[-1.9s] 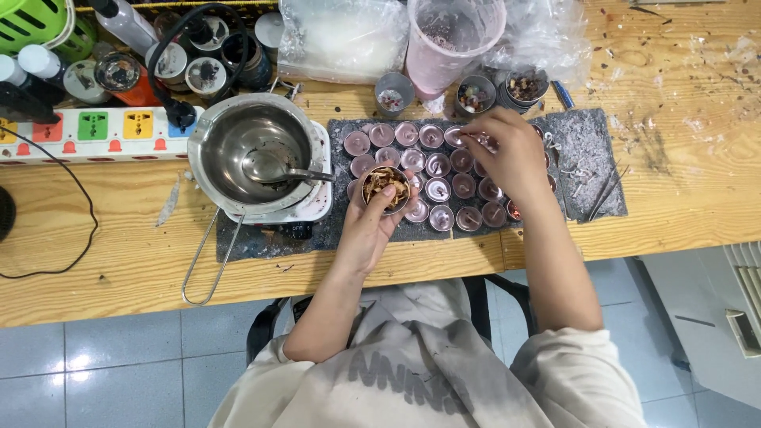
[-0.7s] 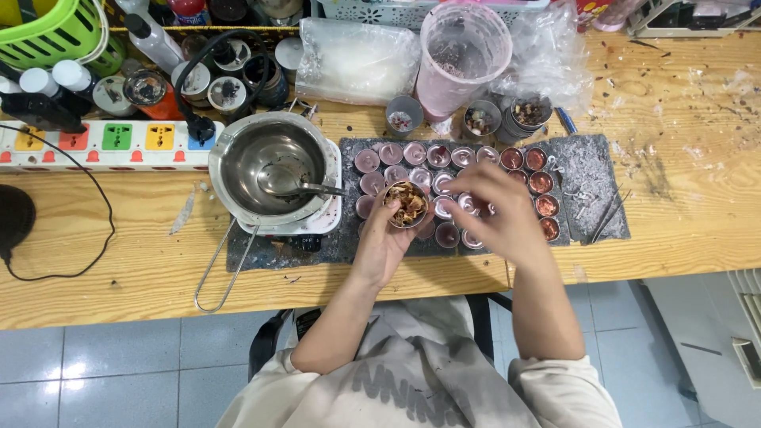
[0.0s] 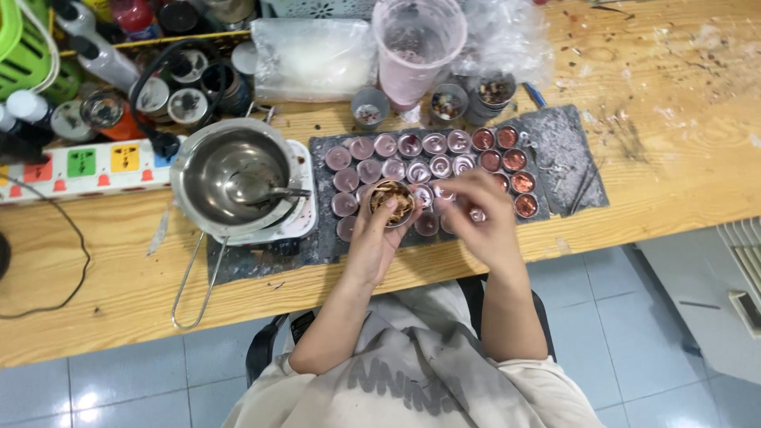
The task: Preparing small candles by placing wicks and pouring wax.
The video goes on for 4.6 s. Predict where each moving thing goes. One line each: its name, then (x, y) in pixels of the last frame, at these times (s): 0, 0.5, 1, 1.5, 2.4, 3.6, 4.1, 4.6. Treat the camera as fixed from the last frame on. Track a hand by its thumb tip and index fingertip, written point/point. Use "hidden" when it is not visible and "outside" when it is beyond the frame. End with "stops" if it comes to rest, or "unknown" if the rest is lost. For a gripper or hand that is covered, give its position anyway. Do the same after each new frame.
metal tweezers: (583, 188) (591, 189) (621, 192) (495, 237) (476, 224) (474, 244) (490, 226) (525, 200)
small brown dried petal: hidden hidden hidden hidden hidden hidden (427, 207) (469, 180)
left hand: (393, 201)/(394, 182) (393, 195)/(397, 180) (387, 194)/(396, 181) (382, 201)/(389, 186) (392, 209)/(401, 191) (394, 211)/(392, 189) (391, 210)/(390, 189) (379, 208)/(379, 187)
right hand: (439, 200)/(436, 183) (574, 190)/(596, 188) (611, 204)/(634, 198) (465, 235)/(475, 205) (474, 220)/(489, 212) (463, 235)/(480, 232) (494, 217)/(507, 216) (535, 192)/(544, 195)

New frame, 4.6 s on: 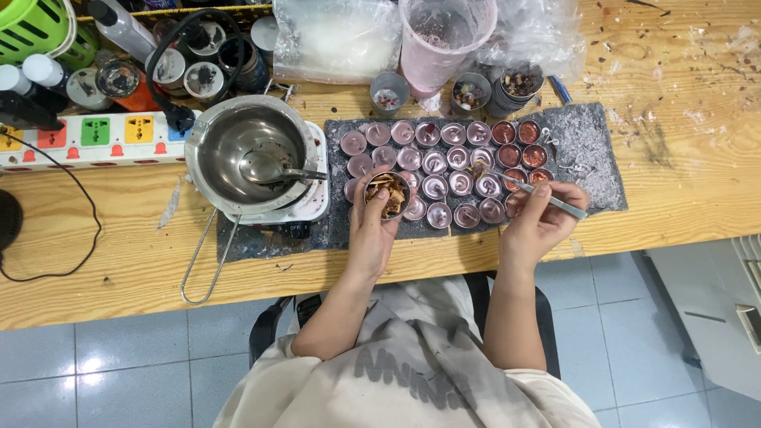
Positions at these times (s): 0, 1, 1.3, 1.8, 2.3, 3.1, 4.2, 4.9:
metal tweezers: (535, 193) (484, 150) (478, 147) (473, 158) (482, 155) (465, 192) (534, 170) (495, 147)
small brown dried petal: (478, 169) (439, 181) (439, 181) (438, 180) stops
orange-brown dried petal: hidden hidden hidden hidden hidden hidden (459, 157) (432, 149)
left hand: (384, 192)/(385, 171) (386, 192)/(388, 170) (387, 192)/(388, 170) (388, 190)/(389, 169) (387, 190)/(389, 168) (399, 197)/(400, 171) (392, 197)/(395, 173) (379, 201)/(381, 176)
right hand: (546, 185)/(555, 189) (472, 157)/(475, 149) (469, 155)/(473, 141) (461, 171)/(467, 157) (471, 163)/(479, 153) (458, 192)/(480, 182) (539, 160)/(557, 161) (496, 139)/(511, 134)

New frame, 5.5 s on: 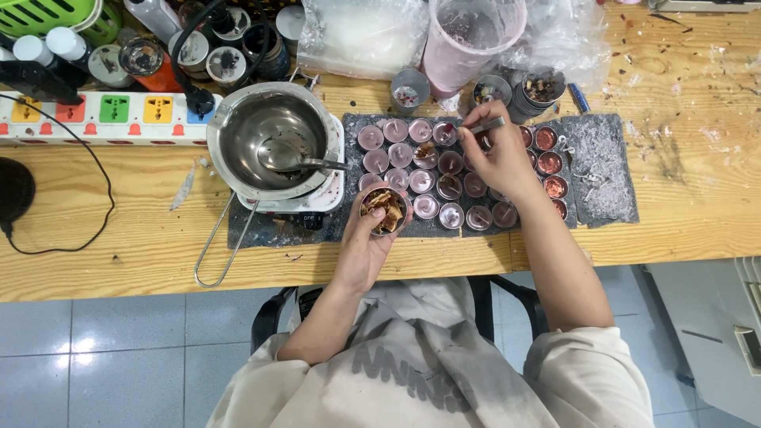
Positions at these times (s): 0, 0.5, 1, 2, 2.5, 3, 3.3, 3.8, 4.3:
metal tweezers: (471, 132) (466, 137) (458, 142) (458, 143) (459, 145) (461, 153) (458, 160) stops
right hand: (462, 130)/(474, 118) (455, 139)/(466, 126) (445, 148)/(453, 136) (445, 147)/(454, 133) (445, 149)/(455, 135) (447, 158)/(457, 145) (448, 166)/(458, 150) (445, 169)/(453, 155) (449, 170)/(458, 158)

